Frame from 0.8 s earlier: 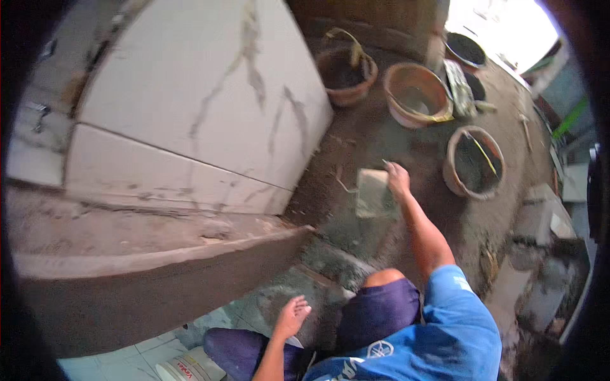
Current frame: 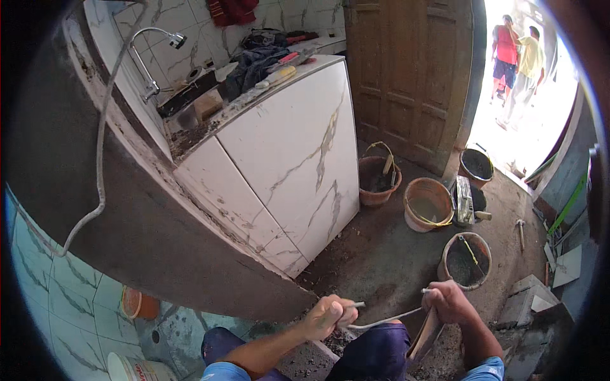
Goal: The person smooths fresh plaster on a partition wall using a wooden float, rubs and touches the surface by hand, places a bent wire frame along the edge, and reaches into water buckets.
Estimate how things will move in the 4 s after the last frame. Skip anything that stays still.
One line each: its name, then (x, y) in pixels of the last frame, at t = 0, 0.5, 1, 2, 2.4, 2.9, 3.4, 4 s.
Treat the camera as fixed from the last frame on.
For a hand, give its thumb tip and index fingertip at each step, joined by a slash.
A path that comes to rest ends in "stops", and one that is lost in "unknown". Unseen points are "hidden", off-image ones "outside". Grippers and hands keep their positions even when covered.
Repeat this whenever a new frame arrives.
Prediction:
flat cement-stained smoothing pad: (425, 335) (398, 347) (405, 331) (376, 195) (295, 56) hidden hidden hidden
bent wire frame: (386, 321) (369, 322) (385, 317) (381, 271) (380, 257) stops
left hand: (332, 309)/(335, 325) (339, 304)/(328, 317) (374, 290)/(367, 302) (211, 343)/(208, 331) (179, 332)/(178, 317) (185, 309)/(155, 274) (248, 304)/(218, 283) (323, 322)/(313, 307)
right hand: (428, 290)/(429, 305) (392, 308)/(407, 311) (395, 287)/(408, 291) (398, 178)/(396, 174) (315, 60)/(328, 51) (356, 210)/(366, 198) (462, 212)/(467, 212) (433, 224)/(443, 212)

